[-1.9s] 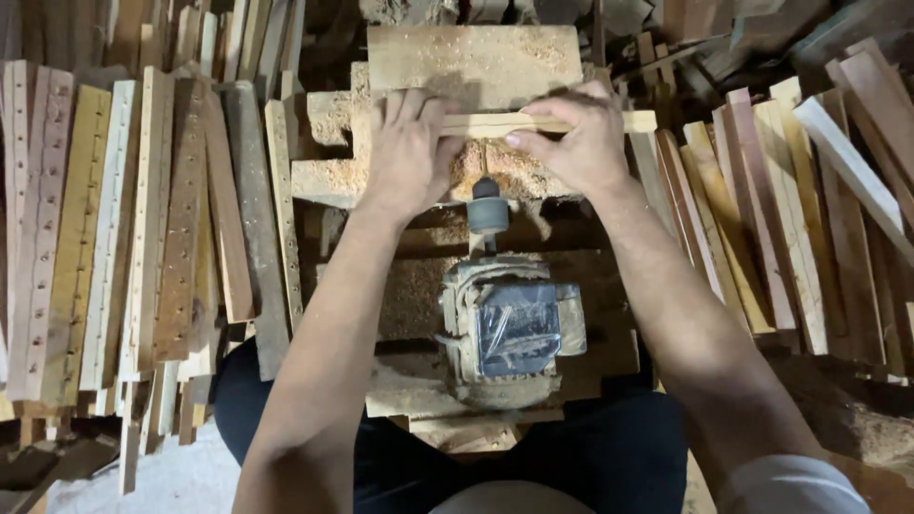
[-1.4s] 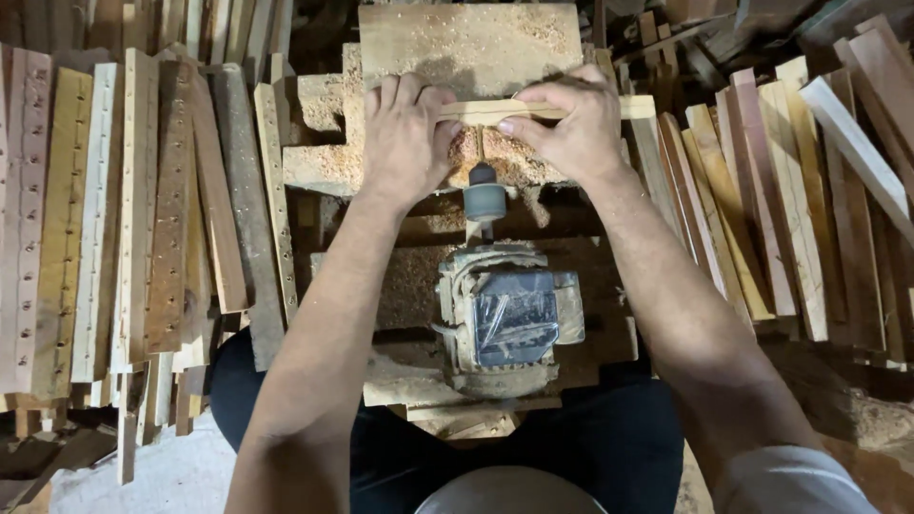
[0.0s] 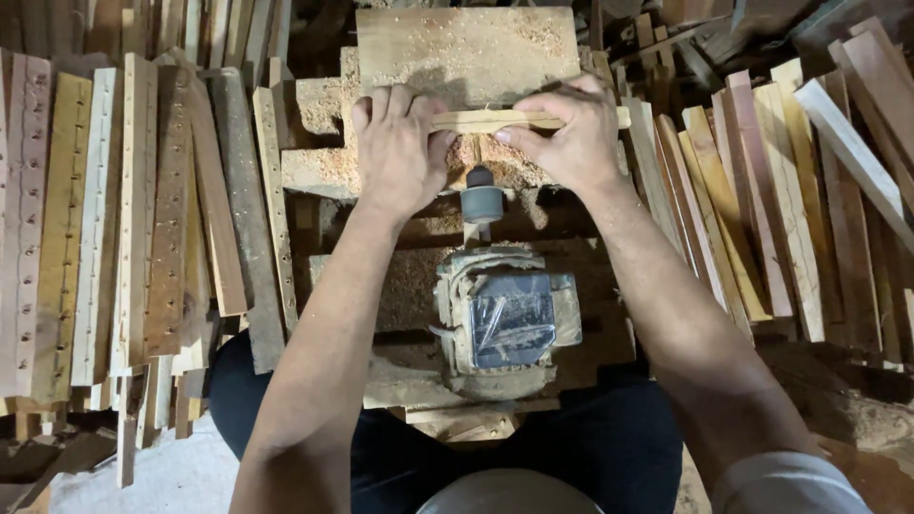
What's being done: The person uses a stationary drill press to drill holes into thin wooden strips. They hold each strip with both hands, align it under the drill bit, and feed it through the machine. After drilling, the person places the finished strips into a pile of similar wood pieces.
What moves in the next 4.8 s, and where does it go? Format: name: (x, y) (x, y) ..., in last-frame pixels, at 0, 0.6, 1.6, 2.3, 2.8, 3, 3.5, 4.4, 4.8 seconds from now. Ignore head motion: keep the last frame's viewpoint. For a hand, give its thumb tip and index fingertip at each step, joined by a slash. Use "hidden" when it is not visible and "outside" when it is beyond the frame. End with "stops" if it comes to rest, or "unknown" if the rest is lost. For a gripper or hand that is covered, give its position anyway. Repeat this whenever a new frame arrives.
pale yellow wooden strip: (488, 120) (476, 117) (450, 118) (447, 122) (426, 120) (421, 121) (406, 115) (396, 126) (373, 122)
right hand: (503, 139)/(521, 103) (508, 131)/(525, 99) (498, 135)/(513, 100) (498, 136)/(513, 103) (497, 135)/(508, 102) (497, 133)/(507, 100) (501, 128)/(507, 87) (496, 136)/(502, 106) (493, 129)/(496, 103)

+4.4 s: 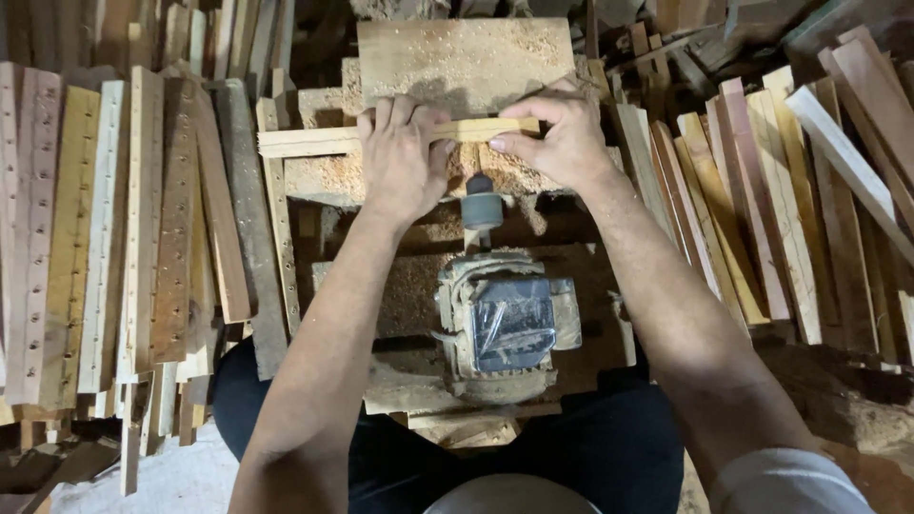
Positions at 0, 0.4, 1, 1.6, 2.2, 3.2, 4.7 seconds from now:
pale yellow wooden strip: (398, 136) (376, 132) (374, 138) (355, 134) (352, 142) outside (584, 122)
left hand: (450, 146)/(441, 121) (456, 136)/(443, 111) (449, 143)/(441, 122) (456, 134)/(450, 114) (450, 146)/(441, 123) (422, 29)/(383, 7) (456, 143)/(457, 130)
right hand: (497, 145)/(502, 116) (494, 138)/(496, 113) (493, 143)/(497, 113) (491, 137)/(488, 111) (489, 144)/(487, 117) (471, 52)/(461, 36) (504, 142)/(529, 119)

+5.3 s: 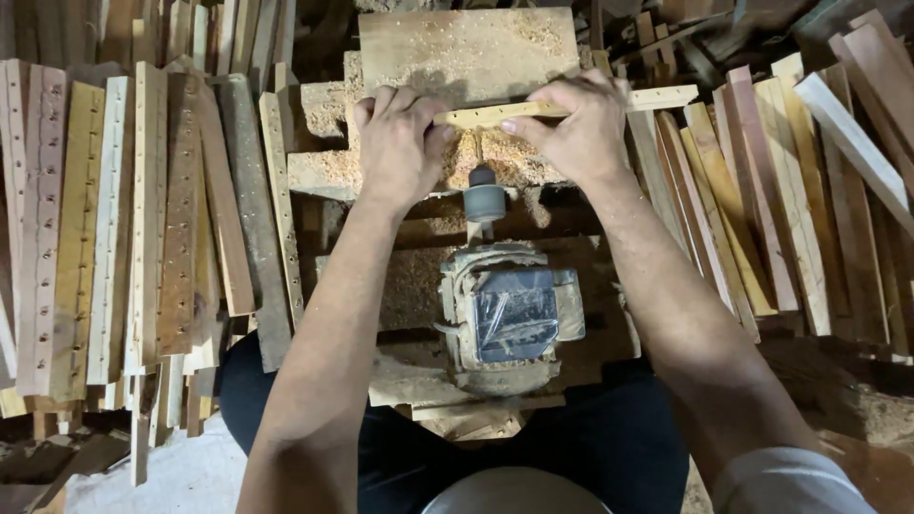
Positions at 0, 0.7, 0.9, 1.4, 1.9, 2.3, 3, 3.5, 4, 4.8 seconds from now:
pale yellow wooden strip: (560, 107) (547, 105) (537, 108) (537, 116) (515, 111) (515, 114) (493, 115) (492, 117) (476, 113) (476, 120)

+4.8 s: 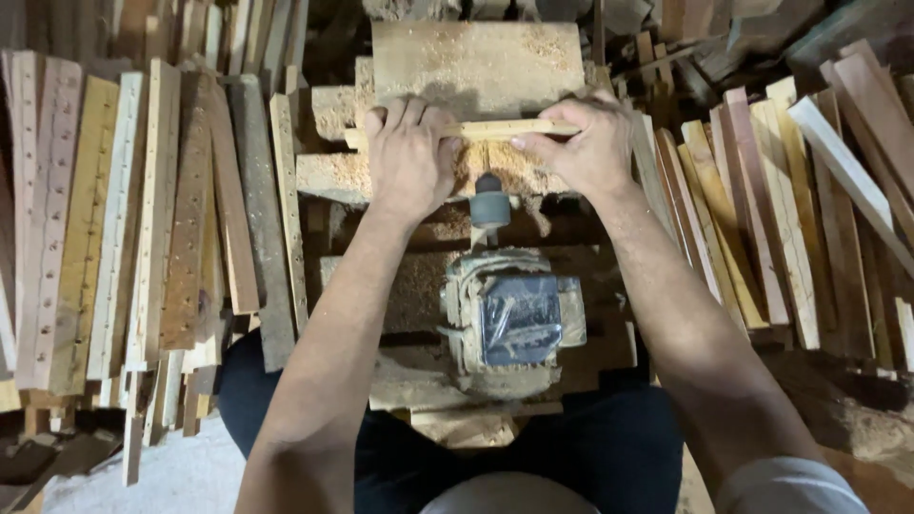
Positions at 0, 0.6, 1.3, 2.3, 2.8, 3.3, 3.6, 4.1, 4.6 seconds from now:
pale yellow wooden strip: (483, 130) (456, 127) (438, 123) (416, 123) (411, 131) (397, 130) (386, 131) (387, 137) (364, 132)
right hand: (518, 141)/(539, 116) (505, 136)/(521, 113) (516, 129)/(524, 103) (515, 128)/(520, 106) (503, 138)/(513, 117) (509, 134)/(514, 108) (505, 136)/(509, 117) (505, 142)/(509, 120) (499, 136)/(499, 119)

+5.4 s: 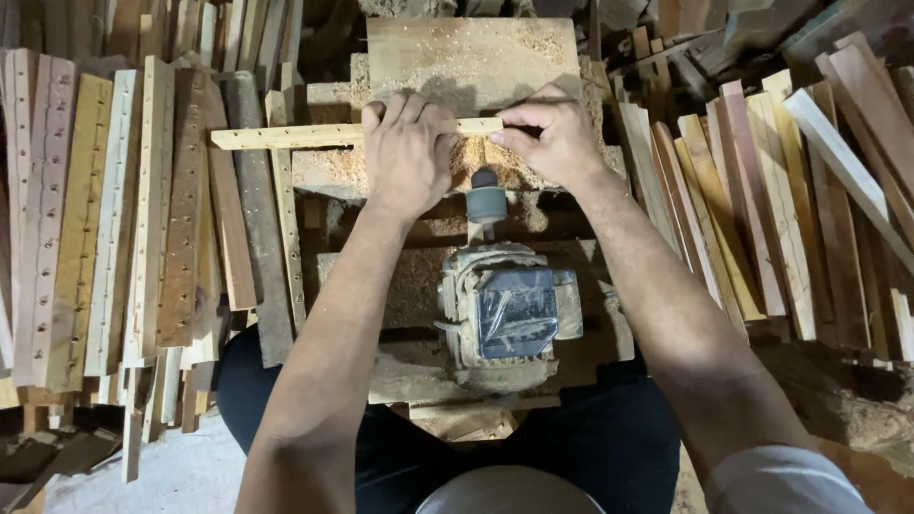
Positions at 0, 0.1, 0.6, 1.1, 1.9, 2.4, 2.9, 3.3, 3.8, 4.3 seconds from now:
pale yellow wooden strip: (357, 133) (355, 131) (358, 125) (71, 139) (10, 218) stops
pale pink wooden strip: (690, 213) (690, 213) (690, 213) (690, 213) (690, 213) (690, 213) (690, 213) (662, 221) (672, 174) (521, 122)
left hand: (452, 137)/(441, 129) (450, 134)/(445, 125) (361, 131)/(337, 117) (22, 289)/outside (104, 270)/(65, 246) (696, 253)/(665, 198) (717, 302)/(700, 247) (687, 292)/(672, 243) (671, 231)/(638, 258) (434, 124)/(437, 100)
right hand: (497, 138)/(501, 117) (495, 135)/(498, 116) (425, 99)/(428, 103) outside (122, 221)/(131, 171) (721, 203)/(718, 173) (742, 268)/(755, 261) (722, 244)/(723, 242) (731, 222)/(707, 209) (595, 147)/(589, 118)

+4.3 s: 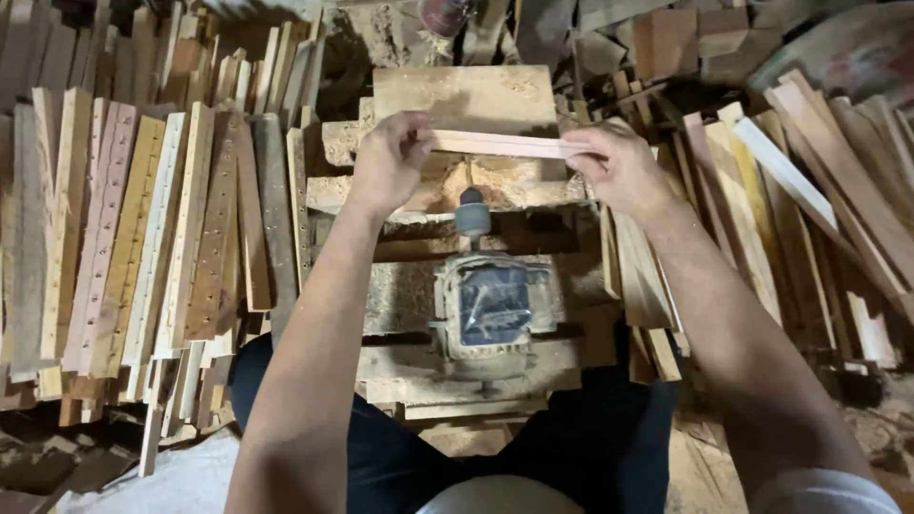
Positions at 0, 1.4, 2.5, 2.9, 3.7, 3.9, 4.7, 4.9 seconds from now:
pale pink wooden strip: (511, 146) (552, 142) (533, 139) (534, 145) (534, 148) (532, 150) (519, 146) (519, 147)
left hand: (430, 144)/(433, 124) (457, 161)/(454, 146) (450, 159)/(440, 145) (447, 162)/(442, 145) (447, 167)/(444, 148) stops
right hand: (572, 161)/(565, 136) (494, 160)/(503, 136) (497, 157)/(507, 130) (496, 162)/(509, 136) stops

